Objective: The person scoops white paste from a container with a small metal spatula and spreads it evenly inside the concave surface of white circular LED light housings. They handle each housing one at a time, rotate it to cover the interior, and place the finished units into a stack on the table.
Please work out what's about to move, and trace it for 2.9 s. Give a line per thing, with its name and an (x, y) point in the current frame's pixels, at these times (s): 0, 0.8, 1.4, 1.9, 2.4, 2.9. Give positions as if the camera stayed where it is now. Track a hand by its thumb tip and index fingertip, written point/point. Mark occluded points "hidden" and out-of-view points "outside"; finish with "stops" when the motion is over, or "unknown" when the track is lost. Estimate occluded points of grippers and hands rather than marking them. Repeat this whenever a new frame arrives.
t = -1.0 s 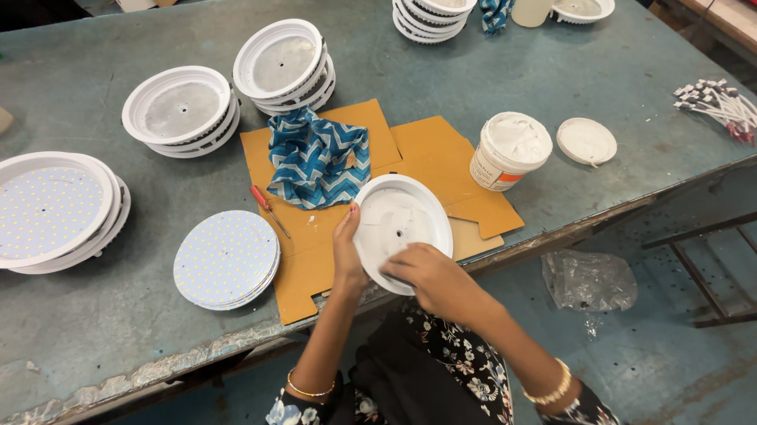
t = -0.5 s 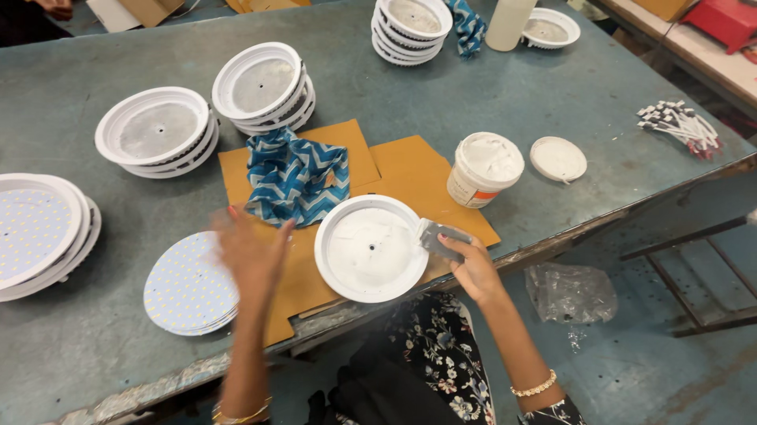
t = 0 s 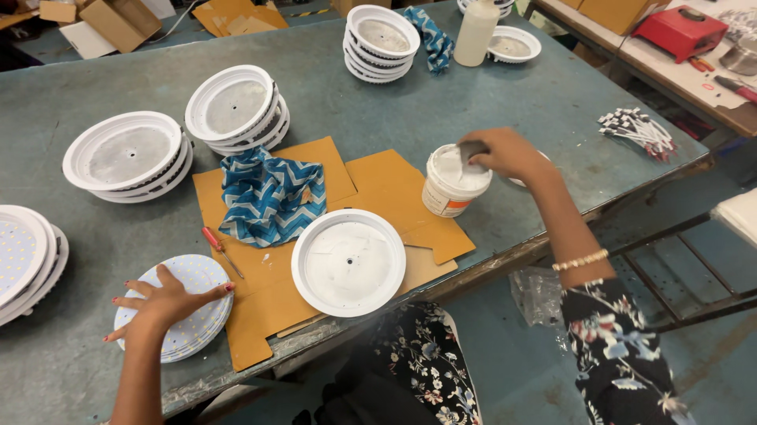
small metal spatula: (472, 153) (463, 157) (420, 180) (355, 228) (423, 204) (450, 166)
round LED plate with metal back: (173, 305) (196, 278) (358, 244) (362, 244) (346, 244) (340, 252)
left hand: (231, 289)/(160, 269) (113, 295)/(172, 238) (305, 239)/(346, 213) (313, 244)/(349, 219) (303, 242)/(338, 217) (293, 248)/(328, 219)
right hand: (472, 164)/(463, 144) (457, 164)/(467, 143) (427, 182)/(424, 169) (372, 261)/(351, 231) (435, 212)/(428, 204) (456, 170)/(453, 158)

